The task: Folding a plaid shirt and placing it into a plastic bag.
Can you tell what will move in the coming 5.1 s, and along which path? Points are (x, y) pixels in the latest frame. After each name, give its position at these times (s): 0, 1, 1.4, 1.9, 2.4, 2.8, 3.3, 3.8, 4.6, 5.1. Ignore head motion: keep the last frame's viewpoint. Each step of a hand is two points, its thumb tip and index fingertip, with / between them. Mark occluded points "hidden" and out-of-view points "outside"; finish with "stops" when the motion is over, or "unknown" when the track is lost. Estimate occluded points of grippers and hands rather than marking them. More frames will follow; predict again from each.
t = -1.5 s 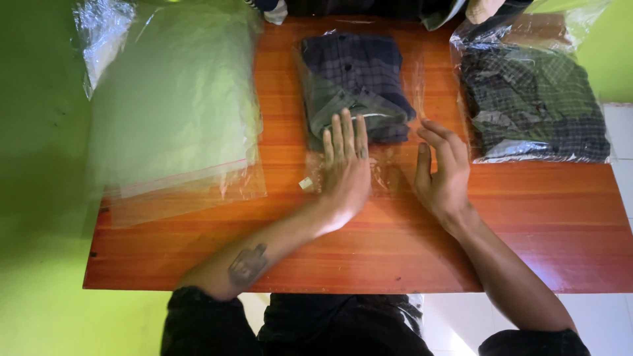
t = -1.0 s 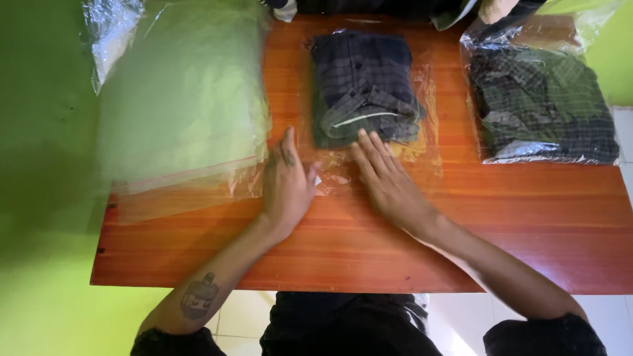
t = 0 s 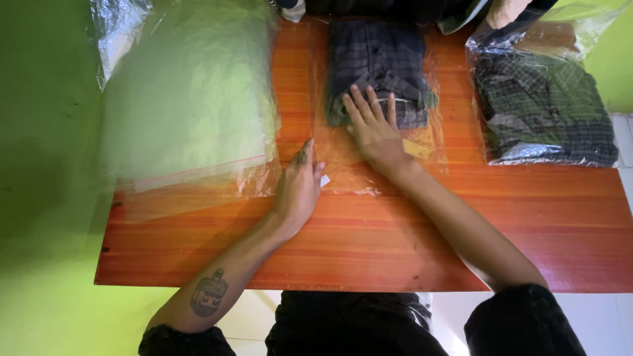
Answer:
folded navy plaid shirt in a clear plastic bag: (377, 79) (382, 74) (378, 79) (380, 73) (375, 74) (378, 75) (387, 89) (409, 112) (401, 144) (387, 145)
left hand: (322, 163)/(309, 137) (353, 141)/(345, 97) (349, 140)/(341, 98) (358, 114)/(345, 74) (357, 116)/(343, 76) (357, 116)/(343, 77) (346, 105)/(335, 75) (380, 137)/(368, 108) (343, 107)/(344, 79) (355, 129)/(322, 81)
right hand: (350, 128)/(347, 95) (375, 110)/(390, 69) (382, 106)/(396, 66) (364, 59)/(372, 28) (357, 52)/(364, 19) (358, 51)/(364, 21) (397, 40)/(407, 24) (453, 93)/(470, 68) (444, 153)/(457, 163) (403, 163)/(416, 124)

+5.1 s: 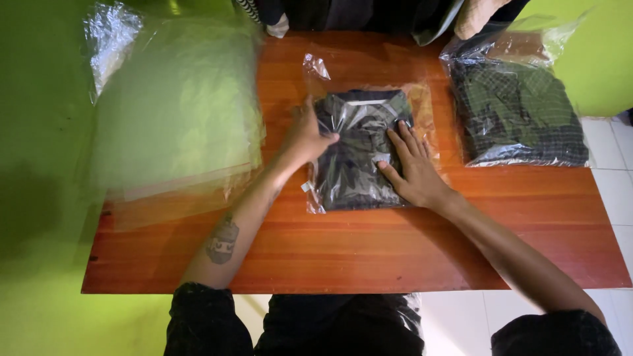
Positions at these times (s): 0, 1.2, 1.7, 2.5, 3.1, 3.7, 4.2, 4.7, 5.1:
folded navy plaid shirt in a clear plastic bag: (366, 149) (356, 142) (355, 144) (353, 140) (362, 136) stops
left hand: (337, 136)/(304, 92) (308, 106)/(301, 116) (310, 106)/(305, 114) (315, 103)/(302, 85) (356, 150)/(343, 118) (352, 152)/(338, 118) (354, 162)/(336, 126) (363, 170)/(348, 125) (363, 168)/(346, 123)
right hand: (381, 164)/(391, 129) (398, 106)/(403, 83) (396, 107)/(403, 86) (386, 114)/(396, 86) (361, 149)/(376, 117) (380, 166)/(397, 134) (378, 161)/(399, 127) (366, 168)/(391, 133) (364, 168)/(391, 132)

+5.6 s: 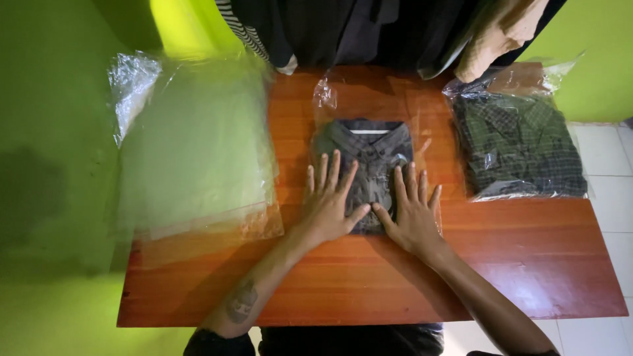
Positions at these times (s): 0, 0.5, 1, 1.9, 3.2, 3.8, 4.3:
left hand: (368, 208)/(355, 161) (370, 219)/(357, 171) (362, 150)/(353, 118) (360, 153)/(351, 122) (318, 130)/(304, 116) (322, 165)/(313, 140) (325, 161)/(319, 141)
right hand: (375, 206)/(399, 168) (376, 209)/(395, 172) (369, 150)/(381, 121) (369, 153)/(381, 123) (334, 227)/(333, 185) (349, 246)/(340, 214) (390, 239)/(371, 225)

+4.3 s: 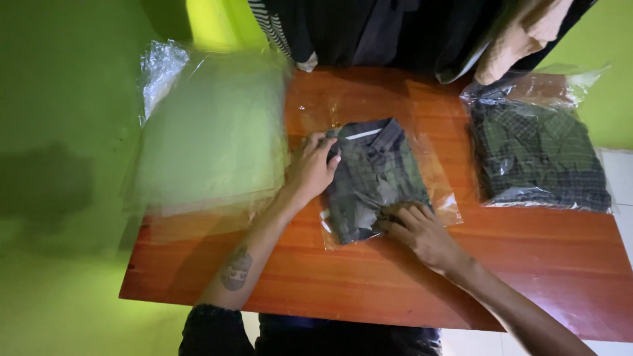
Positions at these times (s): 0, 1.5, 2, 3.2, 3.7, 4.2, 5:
folded navy plaid shirt in a clear plastic bag: (376, 179) (393, 161) (394, 163) (393, 156) (389, 147) (380, 137) (378, 140)
left hand: (338, 159)/(333, 139) (333, 120)/(303, 106) (311, 109)/(303, 100) (343, 104)/(332, 83) (335, 128)/(314, 129) (313, 163)/(311, 144) (308, 194)/(320, 185)
right hand: (398, 239)/(381, 223) (430, 186)/(461, 160) (449, 181)/(470, 163) (340, 202)/(341, 169) (368, 214)/(365, 188) (450, 193)/(438, 173) (433, 219)/(433, 211)

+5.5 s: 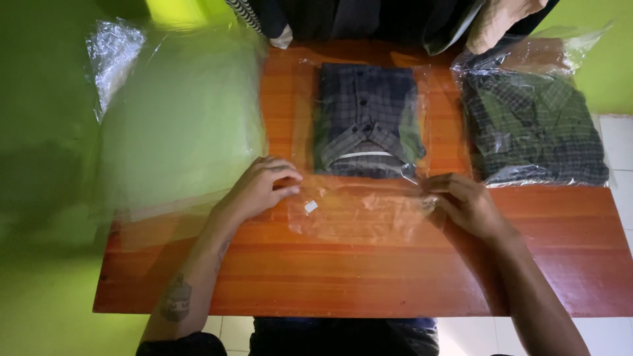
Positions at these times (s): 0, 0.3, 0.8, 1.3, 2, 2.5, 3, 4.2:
folded navy plaid shirt in a clear plastic bag: (366, 122) (366, 125) (366, 132) (368, 135) (367, 136) (367, 138) (371, 142) (372, 137)
left hand: (297, 193)/(298, 182) (299, 194)/(304, 183) (295, 168)/(294, 172) (296, 162)/(290, 157) (294, 171)/(301, 161) (303, 168)/(300, 160) (351, 156)/(348, 134) (350, 161)/(343, 127)
right hand: (434, 198)/(429, 186) (439, 190)/(437, 182) (444, 178)/(438, 180) (434, 172)/(430, 177) (425, 177)/(426, 175) (434, 176)/(440, 165) (369, 170)/(379, 133) (372, 160)/(382, 128)

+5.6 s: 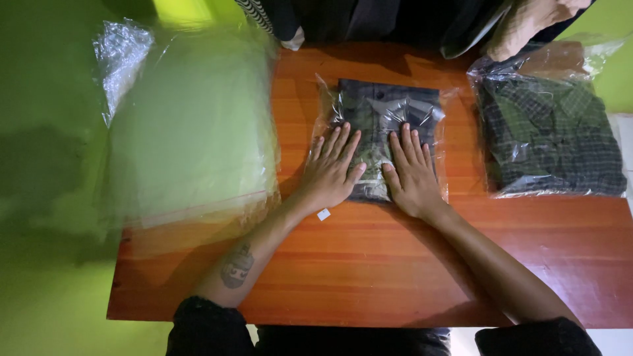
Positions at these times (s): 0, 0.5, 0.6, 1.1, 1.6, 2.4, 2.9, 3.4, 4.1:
left hand: (363, 165)/(356, 132) (363, 165)/(355, 130) (362, 164)/(354, 130) (340, 152)/(347, 124) (340, 131)/(342, 97) (378, 121)/(367, 89) (379, 122)/(367, 93) stops
right hand: (386, 165)/(395, 133) (396, 161)/(398, 133) (401, 163)/(401, 133) (415, 166)/(402, 136) (416, 145)/(422, 117) (388, 127)/(414, 98) stops

